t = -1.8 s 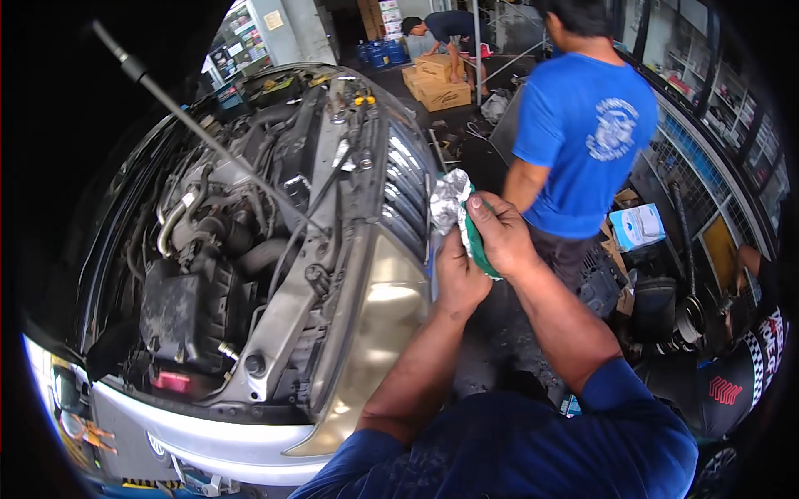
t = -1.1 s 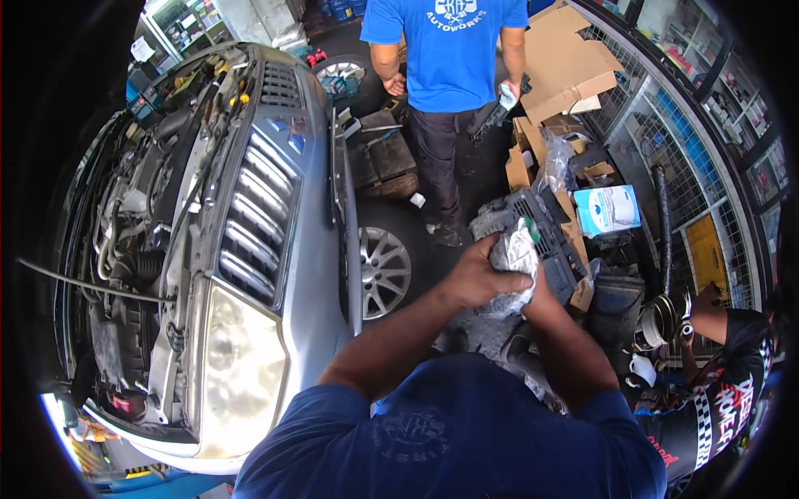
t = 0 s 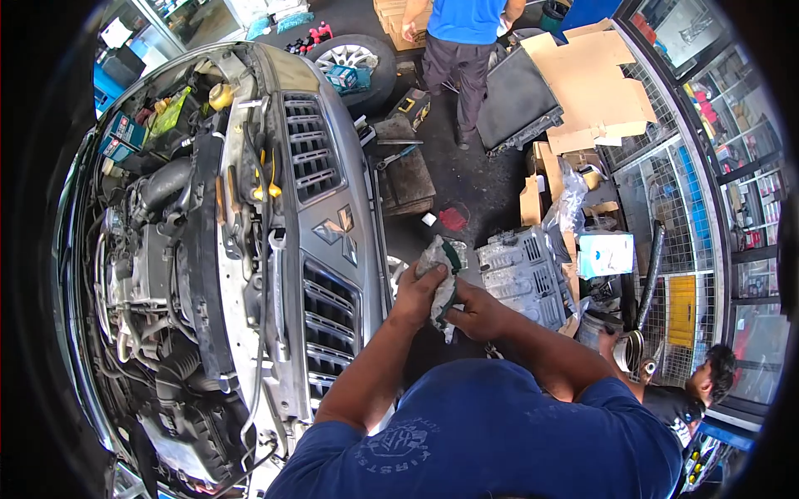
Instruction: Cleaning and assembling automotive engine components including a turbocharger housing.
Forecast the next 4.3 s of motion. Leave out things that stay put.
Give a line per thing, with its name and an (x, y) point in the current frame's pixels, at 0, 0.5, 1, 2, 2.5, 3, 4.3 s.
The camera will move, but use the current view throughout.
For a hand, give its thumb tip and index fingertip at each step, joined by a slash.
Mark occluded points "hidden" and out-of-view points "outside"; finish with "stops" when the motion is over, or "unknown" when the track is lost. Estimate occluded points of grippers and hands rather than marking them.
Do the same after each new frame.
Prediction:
white and green rag: (441, 272) (361, 223) (188, 289) (223, 312) (210, 304) stops
brown-handled pliers: (230, 215) (230, 215) (230, 215) (230, 215) (232, 208) (154, 127) (160, 151)
left hand: (441, 265)/(444, 259) (355, 213)/(357, 207) (188, 286)/(176, 298) (233, 306)/(204, 316) (252, 220)/(229, 218) (177, 145)/(154, 156) (165, 158)/(158, 160)
right hand: (444, 312)/(436, 292) (468, 221)/(458, 200) (437, 162)/(430, 154) (286, 107)/(277, 102) (271, 110)/(259, 109) (162, 124)/(150, 131) (166, 152)/(149, 139)

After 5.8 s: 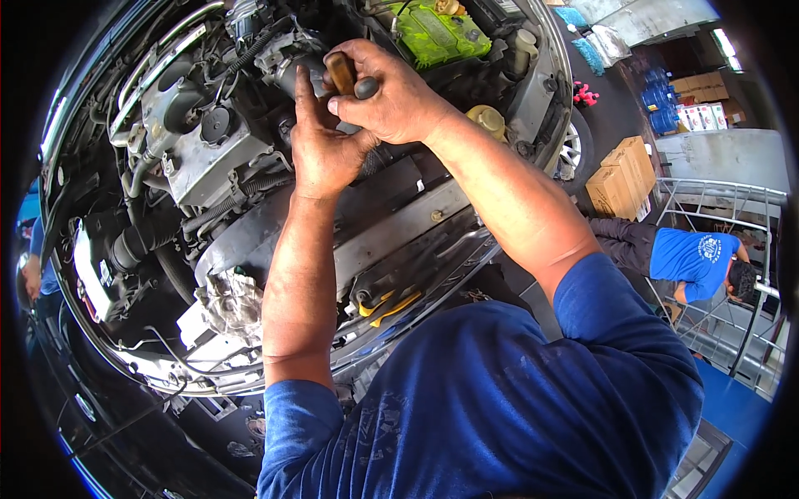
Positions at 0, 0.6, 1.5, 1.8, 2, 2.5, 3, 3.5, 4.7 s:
brown-handled pliers: (350, 85) (338, 87) (361, 59) (383, 87) (373, 66) (412, 66) (422, 64) (432, 77) (303, 72)
left hand: (383, 126)/(299, 73) (407, 188)/(376, 170) (397, 160)/(366, 128) (401, 155)/(367, 122) (406, 151)/(373, 121) (411, 143)/(385, 109) (411, 141)/(381, 92) (414, 142)/(393, 95) (353, 133)/(352, 119)
right hand: (336, 106)/(329, 65) (325, 101)/(316, 74) (345, 67)/(338, 46) (363, 94)/(356, 67) (358, 77)/(349, 54) (401, 52)/(388, 35) (414, 52)/(400, 32) (431, 69)/(416, 47) (324, 105)/(330, 68)

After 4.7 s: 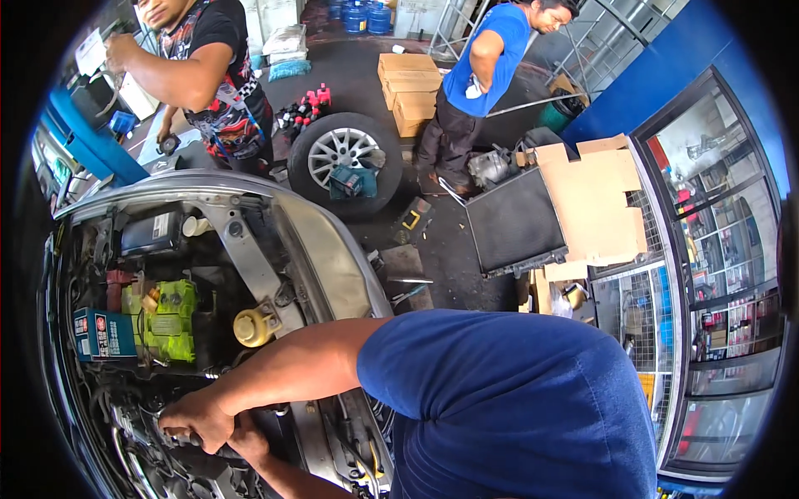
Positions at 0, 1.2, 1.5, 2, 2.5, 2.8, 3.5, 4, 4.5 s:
brown-handled pliers: (182, 437) (201, 413) (206, 400) (203, 387) (207, 386) (203, 382) (206, 409) (207, 420) (209, 413)
left hand: (238, 409)/(228, 401) (258, 395)/(237, 396) (254, 393)/(234, 392) (251, 395)/(232, 388) (251, 392)/(230, 384) (251, 393)/(233, 385) (250, 394)/(233, 386) (240, 385)/(231, 386) (238, 389)/(229, 382)
right hand: (207, 447)/(182, 434) (201, 421)/(180, 415) (198, 403)/(180, 401) (197, 383)/(177, 385) (200, 379)/(178, 384) (195, 382)/(167, 383) (209, 411)/(154, 398) (211, 422)/(155, 407) (207, 415)/(162, 403)

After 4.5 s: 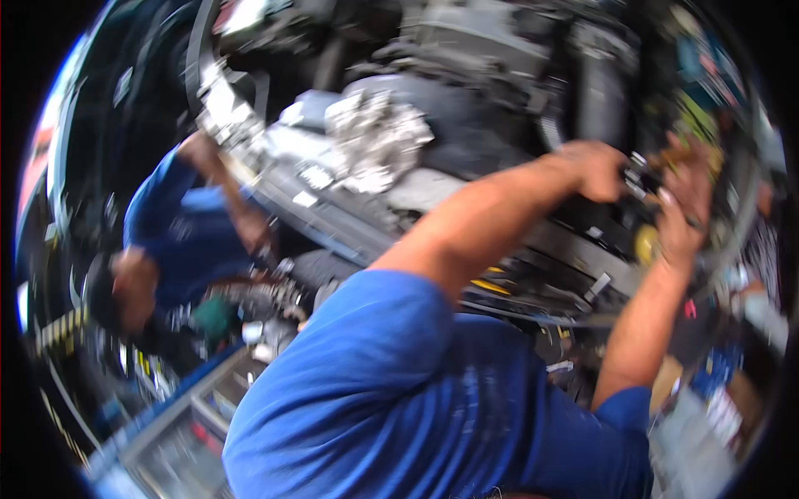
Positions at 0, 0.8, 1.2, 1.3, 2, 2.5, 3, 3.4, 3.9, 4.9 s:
brown-handled pliers: (658, 181) (666, 177) (664, 177) (665, 175) (665, 171) (674, 155) (667, 145) (663, 151) (644, 135) (627, 162)
left hand: (623, 191)/(620, 170) (605, 156)/(608, 159) (598, 184)/(614, 163) (595, 189)/(609, 164) (593, 196)/(599, 162) (593, 193)/(601, 154) (592, 191)/(602, 161) (600, 189)/(605, 167) (601, 169)/(608, 151) (563, 162)/(574, 147)
right hand: (666, 189)/(691, 140) (652, 194)/(697, 146) (648, 196)/(687, 143) (652, 186)/(684, 139) (649, 158)/(668, 139) (657, 144)/(671, 131) (650, 140)/(665, 125) (644, 149)/(667, 125) (619, 150)/(656, 111) (615, 143)/(637, 124)

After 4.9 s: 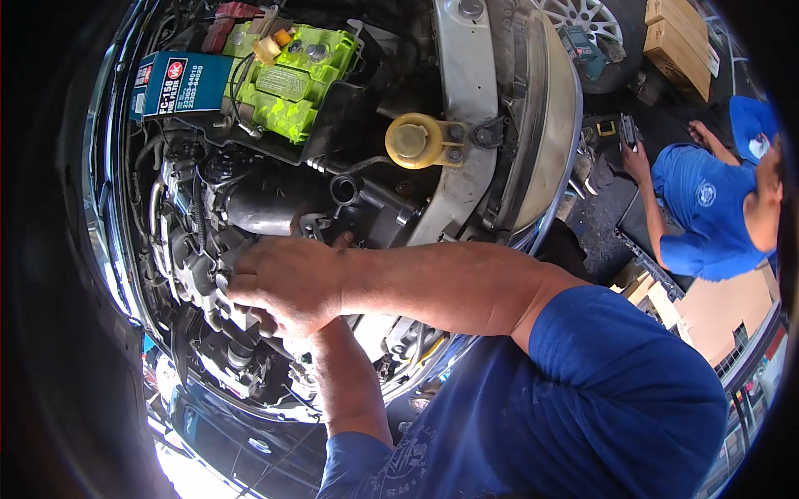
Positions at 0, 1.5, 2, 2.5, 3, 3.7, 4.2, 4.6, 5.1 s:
brown-handled pliers: (287, 256) (304, 187) (285, 159) (273, 157) (274, 139) (277, 146) (288, 149) (261, 157) (315, 166)
left hand: (332, 252)/(320, 231) (365, 212)/(318, 176) (359, 211)/(319, 174) (334, 213)/(316, 182) (355, 207)/(328, 182) (364, 209)/(339, 188) (364, 211)/(341, 186) (364, 205)/(333, 183) (358, 204)/(330, 177)
right hand: (262, 321)/(240, 296) (271, 229)/(251, 223) (252, 200)/(234, 189) (239, 194)/(224, 182) (238, 175)/(229, 159) (238, 177)/(243, 174) (248, 178)/(216, 125) (194, 158)/(157, 100) (211, 153)/(153, 19)

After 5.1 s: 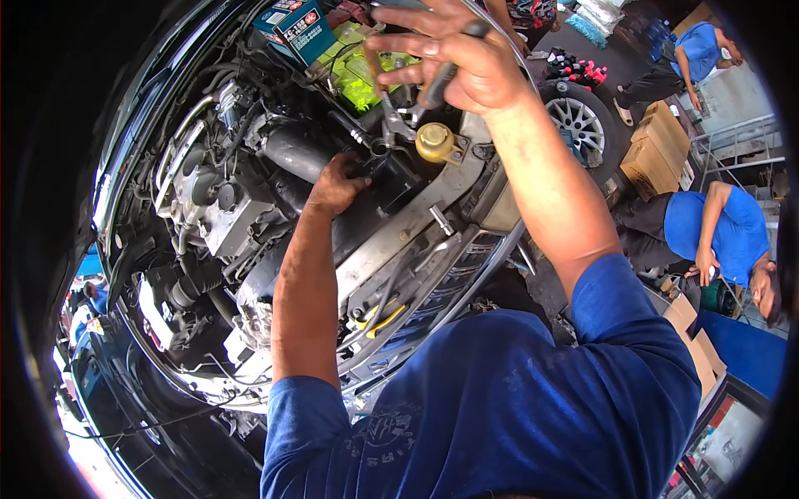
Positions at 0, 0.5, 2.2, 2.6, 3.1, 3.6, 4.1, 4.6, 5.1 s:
white and green rag: (255, 322) (255, 322) (332, 326) stops
brown-handled pliers: (407, 95) (436, 285) (335, 311) (344, 317) (340, 319) stops
left hand: (370, 180)/(355, 157) (410, 309)/(429, 254) (350, 349)/(334, 331) (338, 339)/(323, 327) (343, 296)/(327, 288) (312, 369)/(306, 358) (303, 368)/(299, 362) (286, 357)/(279, 352) (247, 338)/(237, 332)
right hand: (424, 40)/outside (457, 285)/(394, 250) (366, 316)/(339, 288) (369, 321)/(343, 304) (450, 185)/(456, 175) (458, 169)/(465, 149) (388, 326)/(367, 301) (386, 285)/(372, 273) (358, 244)/(346, 220)

